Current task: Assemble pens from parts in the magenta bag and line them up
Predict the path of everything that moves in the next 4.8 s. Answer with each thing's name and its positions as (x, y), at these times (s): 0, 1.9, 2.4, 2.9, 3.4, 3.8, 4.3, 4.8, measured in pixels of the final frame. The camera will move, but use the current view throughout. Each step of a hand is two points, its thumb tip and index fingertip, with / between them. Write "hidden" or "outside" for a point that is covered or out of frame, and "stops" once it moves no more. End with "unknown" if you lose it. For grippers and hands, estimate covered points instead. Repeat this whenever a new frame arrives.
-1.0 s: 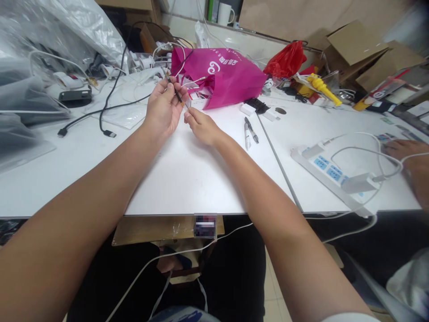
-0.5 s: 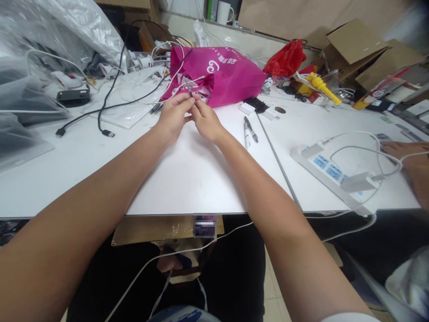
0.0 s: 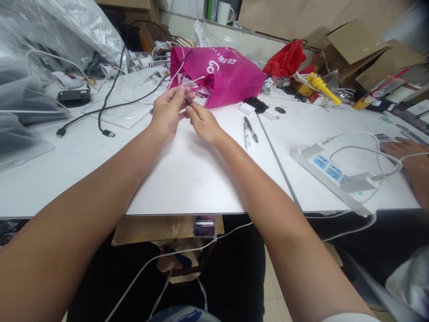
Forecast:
clear pen with black grip: (187, 101) (177, 103) (184, 104) (185, 104) (197, 113) (195, 110) (213, 98) (212, 99)
smartphone: (204, 226) (204, 226) (204, 226) (204, 226) (204, 226) (204, 226) (208, 212) (197, 218)
left hand: (188, 80)/(190, 90) (165, 77)/(166, 89) (183, 87)/(180, 94) (183, 91)/(183, 96) (196, 94)/(193, 96) (191, 99)/(194, 100) (214, 216)/(200, 206) (199, 221)/(188, 206)
right hand: (181, 104)/(180, 112) (183, 115)/(185, 124) (184, 111)/(186, 122) (183, 109)/(186, 121) (192, 113)/(193, 126) (192, 112)/(195, 126) (208, 98)/(207, 116) (206, 100)/(209, 118)

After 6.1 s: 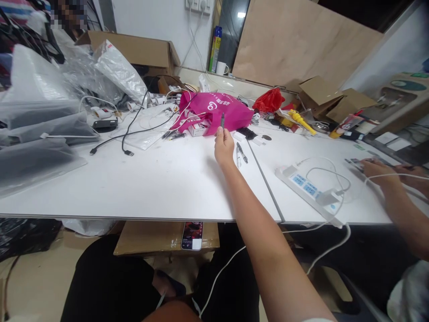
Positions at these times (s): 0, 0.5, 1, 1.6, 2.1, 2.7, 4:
clear pen with black grip: (223, 123) (217, 127) (216, 126) (203, 133) (202, 137) (202, 141) (201, 145)
right hand: (217, 128)/(209, 138) (214, 129)/(211, 141) (212, 130)/(211, 137) (201, 138)/(202, 145) (199, 141)/(201, 148) (199, 139)/(202, 146) (197, 141)/(198, 146)

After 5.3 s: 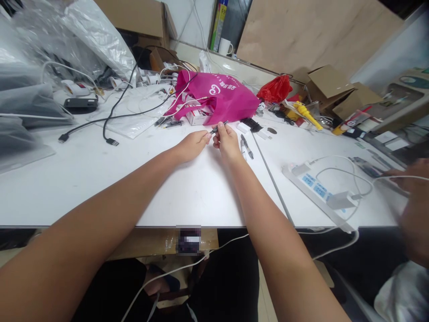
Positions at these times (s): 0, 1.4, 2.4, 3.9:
clear pen with black grip: (218, 129) (216, 139) (238, 131) (237, 139)
left hand: (210, 135)/(205, 144) (232, 142)/(224, 143) (212, 143)/(209, 148) (210, 148)/(211, 151)
right hand: (217, 112)/(214, 128) (218, 116)/(214, 137) (236, 133)/(236, 129) (239, 144)/(246, 141)

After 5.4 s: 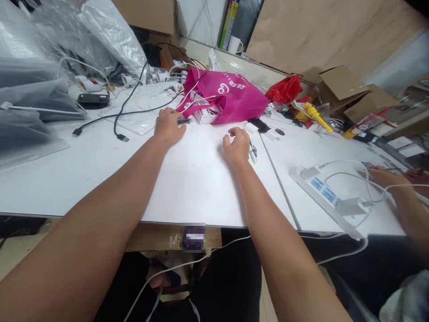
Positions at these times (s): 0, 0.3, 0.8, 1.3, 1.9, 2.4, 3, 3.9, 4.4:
thin black ink refill: hidden hidden (193, 127) (197, 136) stops
clear pen barrel: hidden hidden hidden (210, 140) (214, 138) (216, 135) (217, 132) (225, 128) (226, 129)
left hand: (187, 124)/(184, 122) (191, 125)/(185, 124) (188, 129)/(190, 130) (167, 105)/(167, 103) (174, 123)/(176, 123) (174, 119)/(173, 122) (179, 116)/(175, 119) (224, 131)/(224, 132) (229, 123)/(225, 123)
right hand: (229, 137)/(227, 133) (230, 136)/(227, 133) (230, 136)/(227, 133) (217, 145)/(211, 142) (218, 140)/(215, 140) (218, 136)/(215, 138) (217, 135)/(214, 137) (223, 111)/(222, 131) (226, 107)/(226, 130)

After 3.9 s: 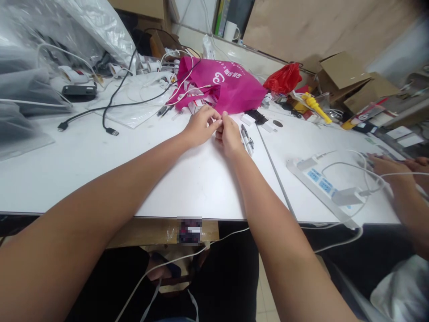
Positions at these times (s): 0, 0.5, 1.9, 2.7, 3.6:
left hand: (219, 123)/(218, 124) (223, 114)/(220, 114) (217, 112)/(213, 109) (214, 106)/(213, 110) (222, 122)/(215, 124)
right hand: (217, 100)/(216, 122) (220, 96)/(221, 122) (207, 108)/(213, 123) (212, 104)/(210, 117) (227, 99)/(221, 112)

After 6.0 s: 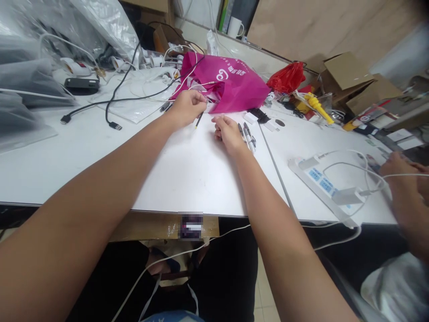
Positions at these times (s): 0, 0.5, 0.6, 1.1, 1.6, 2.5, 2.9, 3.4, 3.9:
thin black ink refill: (200, 116) (204, 106) (205, 107) (210, 107) (210, 105) (203, 96) (211, 104) (217, 105) (221, 100)
clear pen barrel: (218, 128) (210, 129) (210, 128) (213, 124) (213, 123) (211, 121) (214, 119) (217, 116) (220, 116)
left hand: (204, 110)/(204, 105) (209, 92)/(208, 92) (211, 90)/(208, 94) (212, 90)/(213, 95) (216, 91)/(206, 91) (197, 78)/(192, 79) (213, 91)/(203, 89) (221, 99)/(211, 97) (199, 88)/(197, 88)
right hand: (210, 108)/(215, 121) (199, 117)/(205, 125) (199, 115)/(205, 125) (200, 110)/(206, 124) (200, 111)/(206, 122) (200, 105)/(204, 123) (207, 98)/(209, 121) (210, 97)/(210, 117) (222, 95)/(212, 115)

